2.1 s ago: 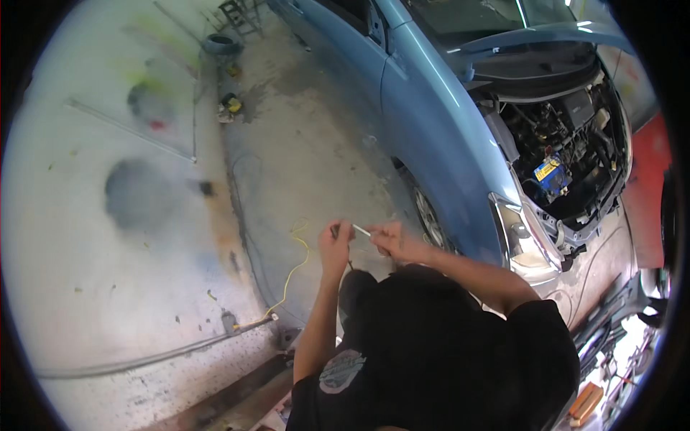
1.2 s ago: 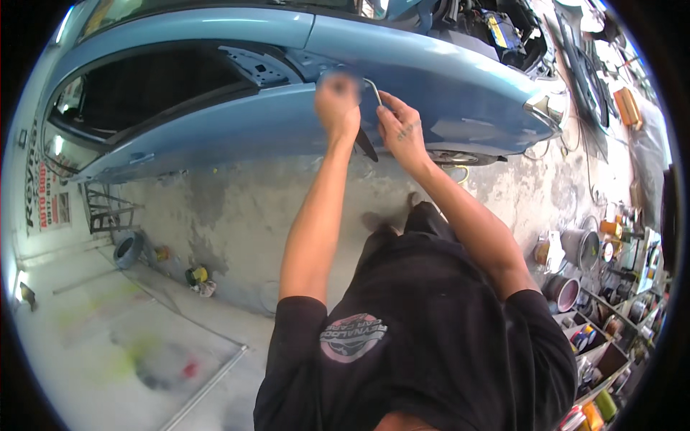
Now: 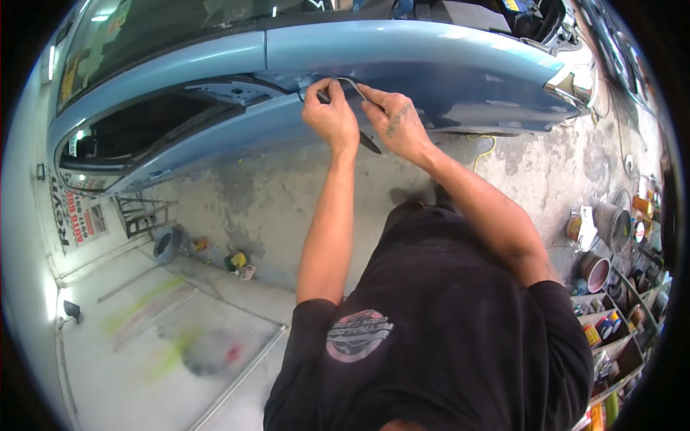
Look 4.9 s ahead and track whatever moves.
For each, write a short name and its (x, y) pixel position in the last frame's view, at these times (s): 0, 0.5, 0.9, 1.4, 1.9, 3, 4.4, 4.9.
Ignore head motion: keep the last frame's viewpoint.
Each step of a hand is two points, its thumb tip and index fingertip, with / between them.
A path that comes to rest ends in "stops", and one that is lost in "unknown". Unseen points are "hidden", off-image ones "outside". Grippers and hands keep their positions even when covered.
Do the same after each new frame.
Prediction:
bent metal pry tool: (361, 94) (362, 89) (360, 86) (356, 105) (340, 112) (333, 96) (335, 95) (340, 95)
black triangular trim panel: (365, 139) (367, 139) (364, 141) (322, 172) (309, 159) (292, 155) (279, 157) (270, 164)
left hand: (333, 81)/(332, 83) (333, 82)/(334, 84) (333, 83)/(333, 84) (324, 108)/(328, 104) (341, 99)/(345, 103) (329, 101)/(345, 96) (316, 110)/(336, 95) (307, 121)/(325, 105)
right hand: (368, 104)/(364, 86) (374, 102)/(363, 81) (377, 99)/(362, 80) (361, 120)/(358, 110) (332, 127)/(341, 108) (325, 107)/(325, 94) (330, 100)/(338, 88) (331, 95)/(347, 88)

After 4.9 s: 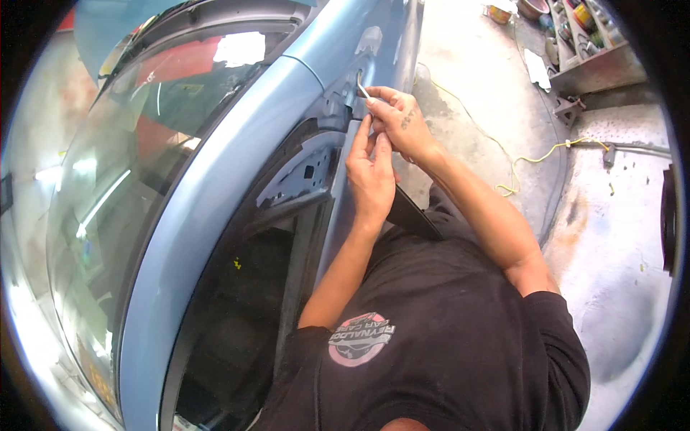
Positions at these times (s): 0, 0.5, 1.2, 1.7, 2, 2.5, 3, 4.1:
bent metal pry tool: (369, 98) (370, 97) (370, 93) (357, 97) (379, 94) (368, 67) (366, 66) (364, 99)
black triangular trim panel: (408, 212) (414, 225) (416, 215) (406, 212) (404, 206) (408, 154) (417, 141) (424, 194)
left hand: (385, 133)/(372, 118) (412, 146)/(376, 120) (412, 140)/(379, 112) (390, 143)/(368, 115) (383, 132)/(371, 120) (355, 94)/(350, 95) (360, 89)/(350, 90) (387, 129)/(383, 125)
right hand: (368, 100)/(363, 95) (369, 99)/(366, 90) (373, 98)/(366, 87) (362, 99)/(355, 85) (386, 101)/(376, 88) (394, 75)/(374, 65) (390, 67)/(378, 62) (373, 99)/(368, 98)

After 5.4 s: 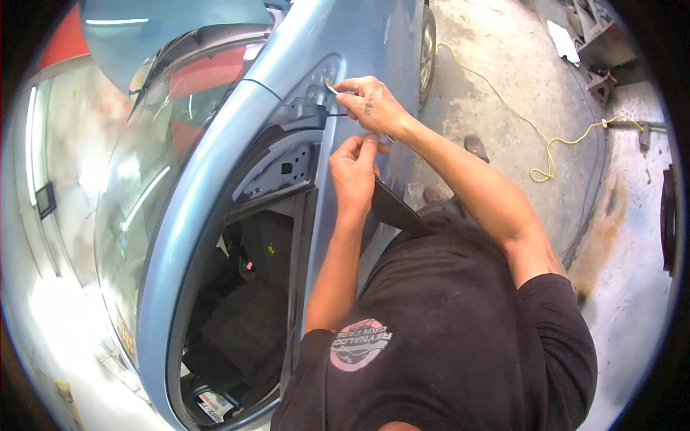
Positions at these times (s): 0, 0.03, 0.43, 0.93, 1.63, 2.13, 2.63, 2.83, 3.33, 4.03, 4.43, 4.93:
bent metal pry tool: (339, 95) (338, 94) (341, 92) (339, 92) (343, 92) (338, 90) (339, 89) (341, 87) (333, 88) (411, 135) (378, 88) (369, 99)
black triangular trim panel: (391, 208) (392, 209) (392, 209) (386, 204) (379, 203) (380, 210) (389, 213) (390, 211) (383, 215) (398, 202) (413, 144) (413, 163)
left hand: (373, 134)/(381, 145) (373, 135)/(382, 146) (376, 135)/(387, 149) (377, 137)/(382, 145) (373, 146)/(373, 140) (356, 146)/(356, 139) (373, 149)/(368, 138) (372, 148)/(366, 137) (360, 151)/(357, 142) (365, 136)/(368, 130) (360, 88)/(356, 81) (364, 121)/(359, 117)
right hand: (339, 98)/(335, 89) (339, 98)/(334, 89) (342, 95)/(339, 87) (339, 93)/(339, 78) (340, 92)/(342, 70) (334, 87)/(340, 68) (336, 93)/(337, 71) (336, 89)/(337, 69) (331, 86)/(335, 67) (439, 109)/(433, 106) (400, 98)/(391, 89) (394, 82)/(389, 75)

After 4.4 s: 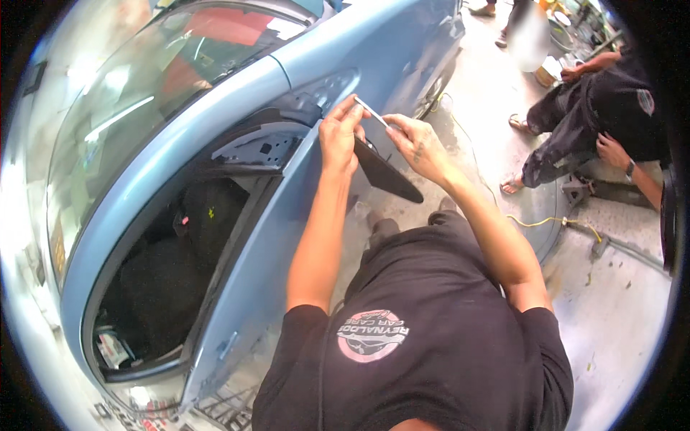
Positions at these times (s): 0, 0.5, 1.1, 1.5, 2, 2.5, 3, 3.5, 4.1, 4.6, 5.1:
bent metal pry tool: (374, 114) (364, 121) (350, 114) (354, 117) (347, 117) (344, 115) (341, 110) (339, 110) (338, 111) (343, 108) (337, 107)
black triangular trim panel: (381, 172) (376, 189) (358, 192) (368, 180) (361, 183) (353, 185) (349, 184) (335, 217) (323, 224) (331, 212) (328, 212)
left hand: (359, 107)/(359, 99) (351, 138)/(348, 133) (348, 118)/(357, 122) (347, 108)/(353, 112) (342, 110)/(348, 111) (341, 108)/(346, 111) (340, 112)/(346, 109) (326, 143)/(329, 135) (323, 157)/(325, 146) (334, 143)/(334, 129) (323, 140)/(330, 127)
right hand: (389, 131)/(385, 120) (390, 116)/(389, 107) (361, 121)/(354, 106) (367, 136)/(360, 118) (356, 125)/(350, 110) (349, 123)/(346, 115) (346, 119)/(343, 114) (338, 116)/(338, 110) (336, 118)/(336, 109) (343, 113)/(342, 106) (336, 114)/(334, 108)

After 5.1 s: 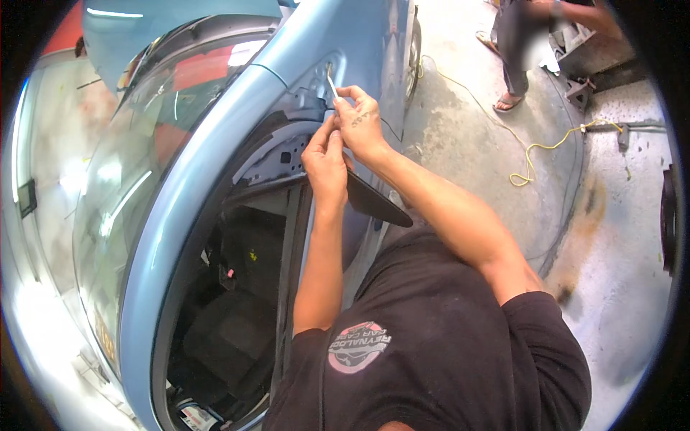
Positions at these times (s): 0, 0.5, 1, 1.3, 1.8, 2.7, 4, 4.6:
black triangular trim panel: (371, 199) (379, 201) (374, 206) (374, 208) (372, 228) (370, 244) (370, 202) (370, 170)
left hand: (338, 130)/(338, 116) (356, 131)/(353, 116) (345, 137)/(340, 121) (349, 141)/(343, 126) (348, 163)/(348, 152) (341, 184)/(344, 177) (349, 132)/(348, 125) (343, 95)/(346, 88)
right hand: (338, 101)/(334, 97) (347, 99)/(341, 95) (337, 101)/(332, 99) (341, 101)/(335, 99) (338, 96)/(334, 93) (340, 92)/(338, 88) (355, 96)/(347, 90) (341, 92)/(334, 90)

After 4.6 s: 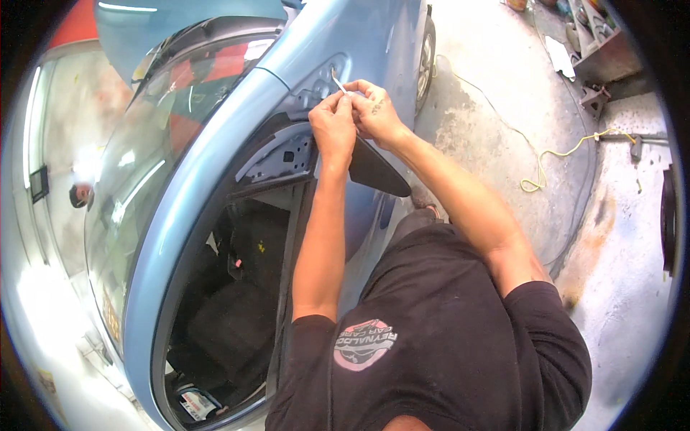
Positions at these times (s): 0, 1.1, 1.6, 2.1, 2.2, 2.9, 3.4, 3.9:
bent metal pry tool: (345, 93) (347, 91) (345, 90) (341, 90) (342, 88) (339, 89) (377, 59) (365, 54)
black triangular trim panel: (372, 169) (380, 171) (378, 170) (369, 179) (368, 185) (366, 222) (360, 227) (404, 147)
left hand: (347, 96)/(350, 88) (352, 100)/(354, 89) (349, 99)/(349, 87) (351, 105)/(347, 89) (350, 114)/(343, 96) (345, 161)/(341, 142) (334, 166)/(338, 153) (345, 89)/(352, 84)
right hand: (346, 92)/(339, 90) (349, 92)/(343, 87) (345, 93)/(335, 89) (343, 91)/(340, 73) (343, 90)/(341, 69) (338, 87)/(338, 67) (375, 68)/(375, 52) (370, 54)/(367, 50)

